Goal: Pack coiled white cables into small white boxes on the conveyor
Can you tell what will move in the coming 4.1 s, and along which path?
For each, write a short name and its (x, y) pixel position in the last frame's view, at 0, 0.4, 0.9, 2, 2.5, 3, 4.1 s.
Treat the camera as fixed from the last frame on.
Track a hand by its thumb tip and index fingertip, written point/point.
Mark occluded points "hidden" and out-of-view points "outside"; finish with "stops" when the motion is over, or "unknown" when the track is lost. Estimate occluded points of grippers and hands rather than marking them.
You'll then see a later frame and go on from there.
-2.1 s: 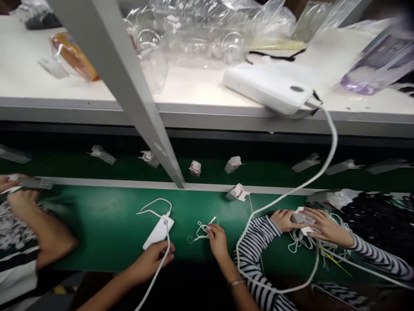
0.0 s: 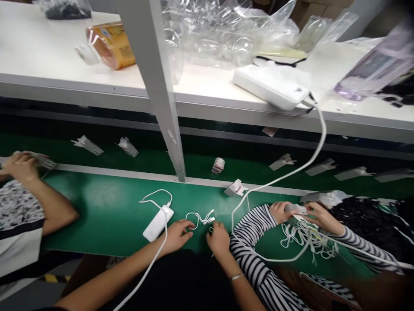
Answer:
white looped cord: (211, 230) (208, 234) (206, 222) (205, 212) (210, 194) hidden (226, 222)
small white box: (203, 159) (203, 159) (203, 159) (203, 159) (203, 159) (205, 159) (208, 191)
left hand: (192, 236)/(195, 230) (182, 241)/(183, 237) (208, 229)/(207, 231) (203, 211)/(200, 218) (202, 167)/(191, 163) (210, 179)/(207, 163) (214, 214)/(214, 188)
right hand: (210, 234)/(212, 227) (209, 238)/(207, 231) (206, 222)/(207, 223) (209, 207)/(209, 203) (238, 164)/(235, 168) unknown

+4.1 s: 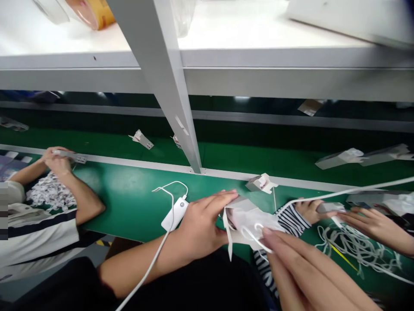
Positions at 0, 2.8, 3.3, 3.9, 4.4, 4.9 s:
white looped cord: hidden hidden (233, 216) (233, 205) (230, 212) (238, 204)
small white box: (245, 221) hidden (174, 141) stops
small white box: hidden (215, 139) (215, 139) (215, 139) (215, 139) (234, 138)
left hand: (241, 227)/(242, 195) (223, 204)/(225, 195) (223, 213)/(222, 215) (220, 223)/(220, 221) (230, 206)/(228, 209) (240, 146)/(222, 136)

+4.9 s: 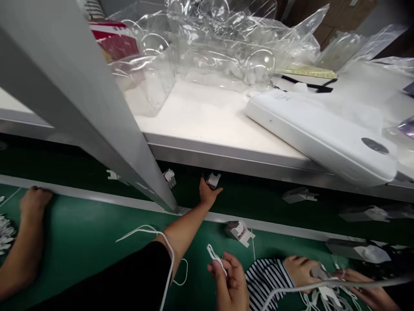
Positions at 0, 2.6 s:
small white box: (213, 181) outside
left hand: (220, 187)/(203, 174) (205, 293)/(218, 276)
right hand: (214, 270)/(216, 247) outside/(221, 291)

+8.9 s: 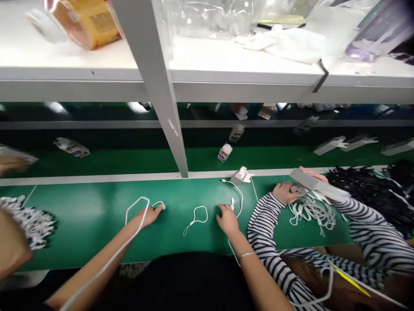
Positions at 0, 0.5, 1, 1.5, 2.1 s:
white looped cord: (197, 217) (198, 224) (216, 209) (213, 199) (259, 215)
left hand: (162, 204)/(157, 216) (195, 227)/(198, 213) (212, 218)/(205, 218) (217, 202)/(215, 209) (268, 188)/(262, 193)
right hand: (217, 217)/(215, 206) (201, 221)/(200, 219) (226, 199)/(224, 199) (261, 137)/(256, 143) (314, 153)/(318, 151)

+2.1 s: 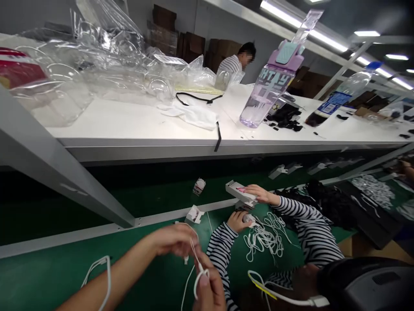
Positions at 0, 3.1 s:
small white box: (199, 187) outside
left hand: (204, 240)/(202, 244) outside

